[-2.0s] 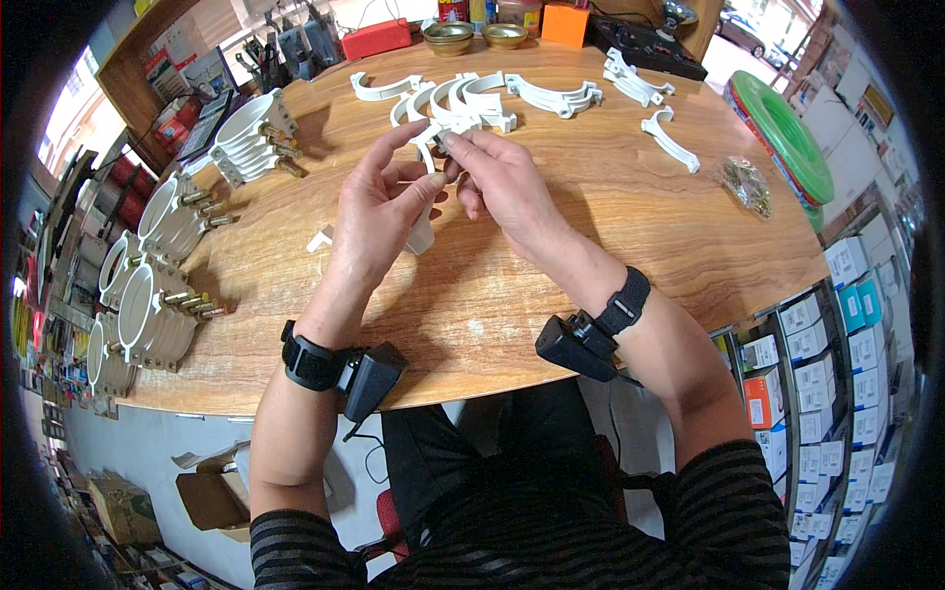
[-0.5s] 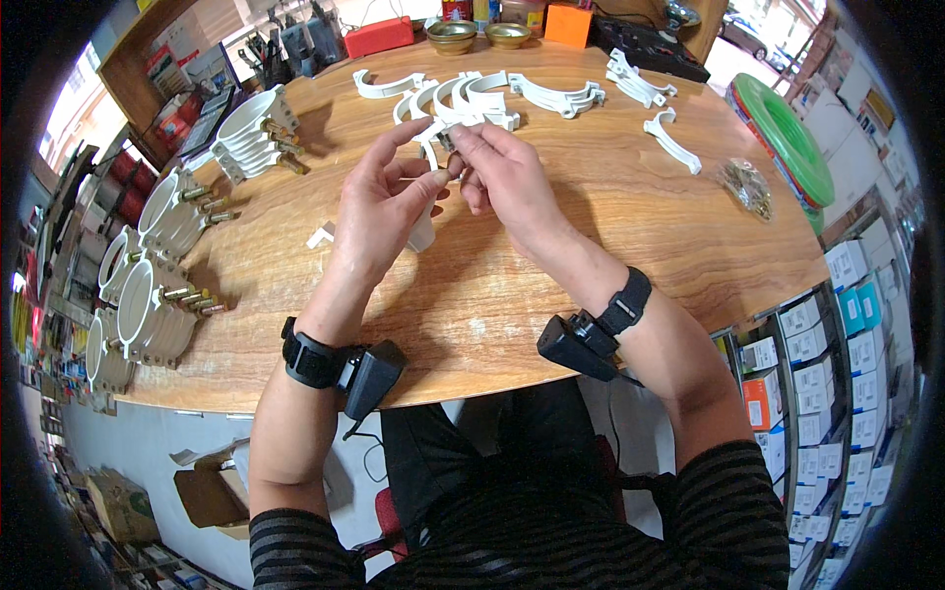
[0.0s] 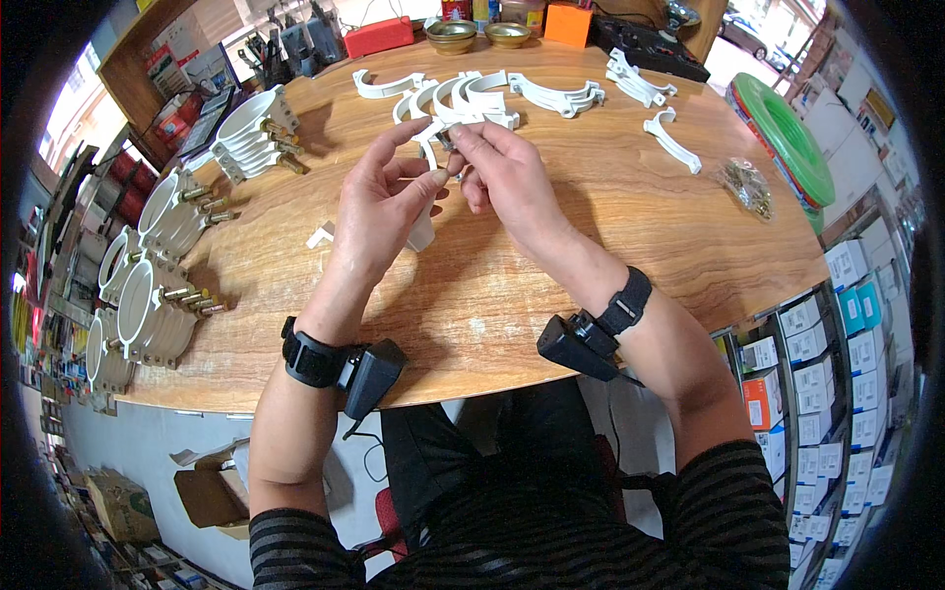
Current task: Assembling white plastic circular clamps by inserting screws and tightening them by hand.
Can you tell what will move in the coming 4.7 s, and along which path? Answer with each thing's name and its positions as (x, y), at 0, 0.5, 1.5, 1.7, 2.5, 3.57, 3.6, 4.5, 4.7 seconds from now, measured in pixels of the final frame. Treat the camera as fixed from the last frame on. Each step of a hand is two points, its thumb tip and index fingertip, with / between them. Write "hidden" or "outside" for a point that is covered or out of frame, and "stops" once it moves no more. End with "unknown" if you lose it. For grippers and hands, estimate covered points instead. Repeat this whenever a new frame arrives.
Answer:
right hand: (457, 130)/(448, 153) (443, 146)/(440, 158) (444, 140)/(446, 155) (450, 140)/(446, 160) stops

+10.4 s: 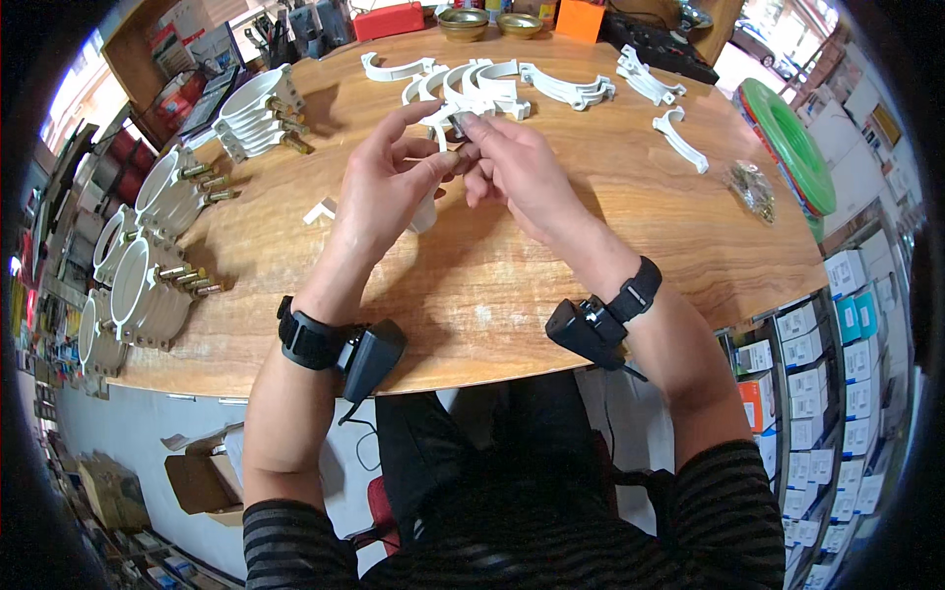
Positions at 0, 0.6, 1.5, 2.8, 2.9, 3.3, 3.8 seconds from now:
white plastic half-ring clamp piece: (425, 180) (423, 177) (418, 190) (434, 147) (438, 139) (423, 150) (417, 145)
small metal hex nut: (458, 130) (458, 142) (490, 219) stops
right hand: (462, 128)/(451, 143) (463, 140)/(465, 148) (490, 192)/(488, 184) (468, 134)/(441, 103) (472, 130)/(440, 104) (474, 117)/(445, 106) (482, 106)/(456, 108)

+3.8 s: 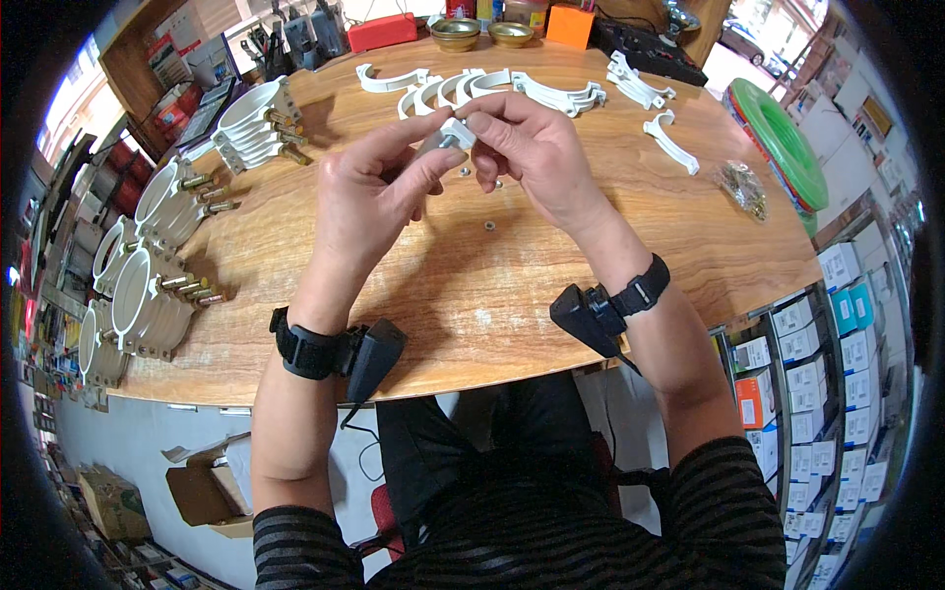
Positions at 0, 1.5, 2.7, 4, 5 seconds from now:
white plastic half-ring clamp piece: (419, 153) (359, 183) (320, 180) (355, 201) (382, 200)
white plastic half-ring clamp piece with mounting boss: (475, 84) (475, 84) (470, 79) outside (376, 47)
silver metal screw: (446, 142) (473, 229) stops
left hand: (450, 151)/(447, 119) (342, 95)/(345, 76) (275, 102)/(288, 100) (306, 103)/(338, 94) (317, 109)/(354, 81)
right hand: (481, 116)/(456, 118) (469, 212)/(466, 204) (449, 134)/(450, 112) (456, 13)/(446, 38) (527, 130)/(476, 137)

